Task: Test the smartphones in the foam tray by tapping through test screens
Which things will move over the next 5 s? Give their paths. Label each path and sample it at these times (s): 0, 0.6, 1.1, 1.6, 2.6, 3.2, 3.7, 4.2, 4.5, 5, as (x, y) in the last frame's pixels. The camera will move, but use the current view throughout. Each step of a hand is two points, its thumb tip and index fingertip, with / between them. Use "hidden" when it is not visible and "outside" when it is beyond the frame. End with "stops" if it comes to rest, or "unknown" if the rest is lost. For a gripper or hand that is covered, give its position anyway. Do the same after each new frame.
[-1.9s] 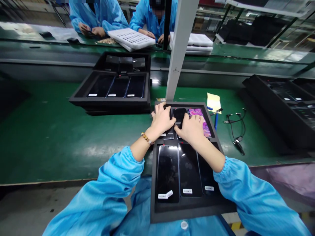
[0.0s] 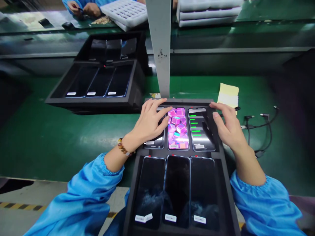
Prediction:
blue pen: (230, 120) (230, 120) (230, 120) (230, 120) (230, 120) (230, 120) (227, 129) (245, 158) (244, 156) (245, 154)
left hand: (168, 117)/(173, 109) (161, 110)/(165, 109) (162, 109)/(165, 107) (169, 110)/(171, 106) (169, 153)/(175, 126) (170, 145)/(176, 125) (159, 124)/(162, 117) (158, 125)/(161, 121) (159, 126)/(162, 124) (159, 126)/(162, 125)
right hand: (214, 114)/(210, 104) (204, 112)/(200, 104) (180, 108)/(181, 110) (186, 104)/(188, 108) (193, 149)/(193, 125) (227, 128)/(228, 118) (228, 121)/(231, 115) (218, 135)/(217, 139) (213, 135)/(225, 148) (215, 135)/(225, 151)

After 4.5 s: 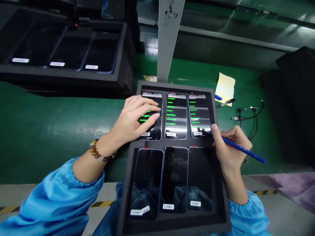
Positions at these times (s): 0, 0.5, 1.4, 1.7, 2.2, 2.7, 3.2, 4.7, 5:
blue pen: (235, 146) (235, 143) (232, 143) (232, 143) (234, 144) (237, 144) (194, 148) (147, 151) (137, 150)
left hand: (158, 115)/(160, 113) (157, 116)/(159, 114) (157, 115)/(159, 114) (157, 115)/(159, 114) (157, 115)/(159, 114) (157, 115)/(160, 114) (156, 115)/(158, 118) (151, 110)/(153, 112) (152, 111)/(154, 112)
right hand: (214, 126)/(223, 139) (216, 126)/(223, 142) (213, 128)/(221, 142) (214, 129)/(222, 143) (216, 129)/(223, 143) (218, 128)/(226, 143) (189, 134)/(201, 146) (159, 136)/(172, 144) (158, 136)/(169, 146)

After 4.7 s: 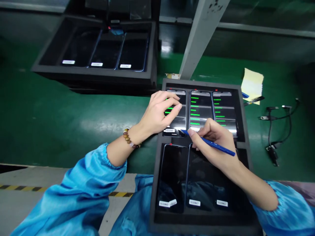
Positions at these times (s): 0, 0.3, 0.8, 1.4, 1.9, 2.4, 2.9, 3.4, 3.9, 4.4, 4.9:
blue pen: (207, 142) (200, 142) (200, 142) (202, 141) (272, 155) outside outside outside outside outside outside
left hand: (180, 105)/(180, 108) (181, 106)/(181, 108) (182, 108)/(181, 109) (181, 107)/(181, 108) (181, 123)/(182, 120) (188, 181)/(188, 170) (186, 180)/(187, 170) (184, 177)/(187, 171) (184, 176)/(187, 169) (183, 175)/(187, 168) (184, 172)/(187, 167)
right hand: (190, 131)/(203, 140) (187, 131)/(199, 143) (187, 132)/(198, 144) (188, 130)/(199, 142) (247, 137)/(242, 140) (228, 218)/(229, 194) (184, 215)/outside (219, 215)/outside (218, 215)/outside (220, 213)/outside (252, 218)/outside

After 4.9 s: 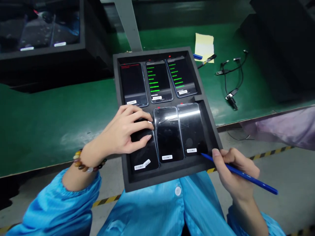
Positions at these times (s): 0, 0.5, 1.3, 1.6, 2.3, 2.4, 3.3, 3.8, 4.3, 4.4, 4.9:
blue pen: (239, 172) (233, 170) (236, 112) (211, 82) (211, 76) stops
left hand: (149, 135)/(151, 130) (148, 135)/(151, 130) (138, 121)/(142, 118) (125, 117)/(128, 111) (138, 72)/(127, 53) (143, 61)/(135, 45) (144, 73)/(136, 66) (145, 82)/(136, 65) (145, 80)/(136, 65) (146, 82)/(136, 65) (127, 72)/(132, 68)
right hand: (213, 152)/(229, 170) (210, 151)/(225, 168) (221, 110)/(224, 106) (210, 92)/(206, 83) (184, 69)/(183, 58) (181, 58)/(179, 51) (180, 53)/(174, 52) (182, 52)/(175, 52) (182, 52)/(175, 53) (182, 51)/(175, 53) (185, 60)/(177, 57)

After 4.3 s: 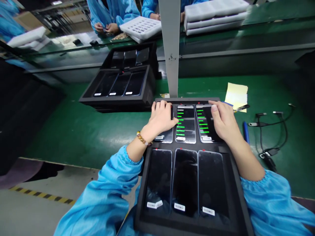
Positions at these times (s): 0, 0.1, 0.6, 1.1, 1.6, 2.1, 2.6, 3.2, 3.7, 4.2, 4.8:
left hand: (175, 119)/(171, 106) (176, 121)/(171, 105) (164, 115)/(169, 111) (158, 118)/(164, 111) (157, 121)/(162, 111) (156, 121)/(162, 118) (156, 123)/(163, 119) (151, 129)/(159, 126) (151, 131)/(160, 128) (149, 126)/(159, 123) (157, 115)/(162, 107)
right hand: (213, 108)/(207, 103) (213, 108)/(207, 103) (215, 115)/(208, 108) (192, 130)/(185, 122) (219, 114)/(206, 113) (217, 116)/(205, 116) (224, 123)/(212, 118) (198, 135)/(188, 129) (198, 141)/(187, 135) (209, 120)/(200, 115) (184, 109)/(177, 106)

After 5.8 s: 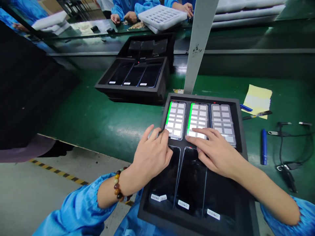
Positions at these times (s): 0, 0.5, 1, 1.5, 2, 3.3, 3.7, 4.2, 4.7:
left hand: (167, 144)/(170, 133) (165, 143)/(170, 137) (173, 144)/(182, 140) (170, 135)/(184, 132) (173, 121)/(187, 115) (171, 111)/(174, 103) (174, 111)/(181, 104) (168, 131)/(178, 124) (162, 139)/(173, 131)
right hand: (199, 148)/(186, 140) (211, 151)/(197, 141) (220, 153)/(207, 142) (218, 143)/(206, 134) (216, 125)/(207, 117) (209, 110)/(201, 105) (207, 110)/(198, 104) (209, 138)/(197, 130) (210, 145)/(197, 137)

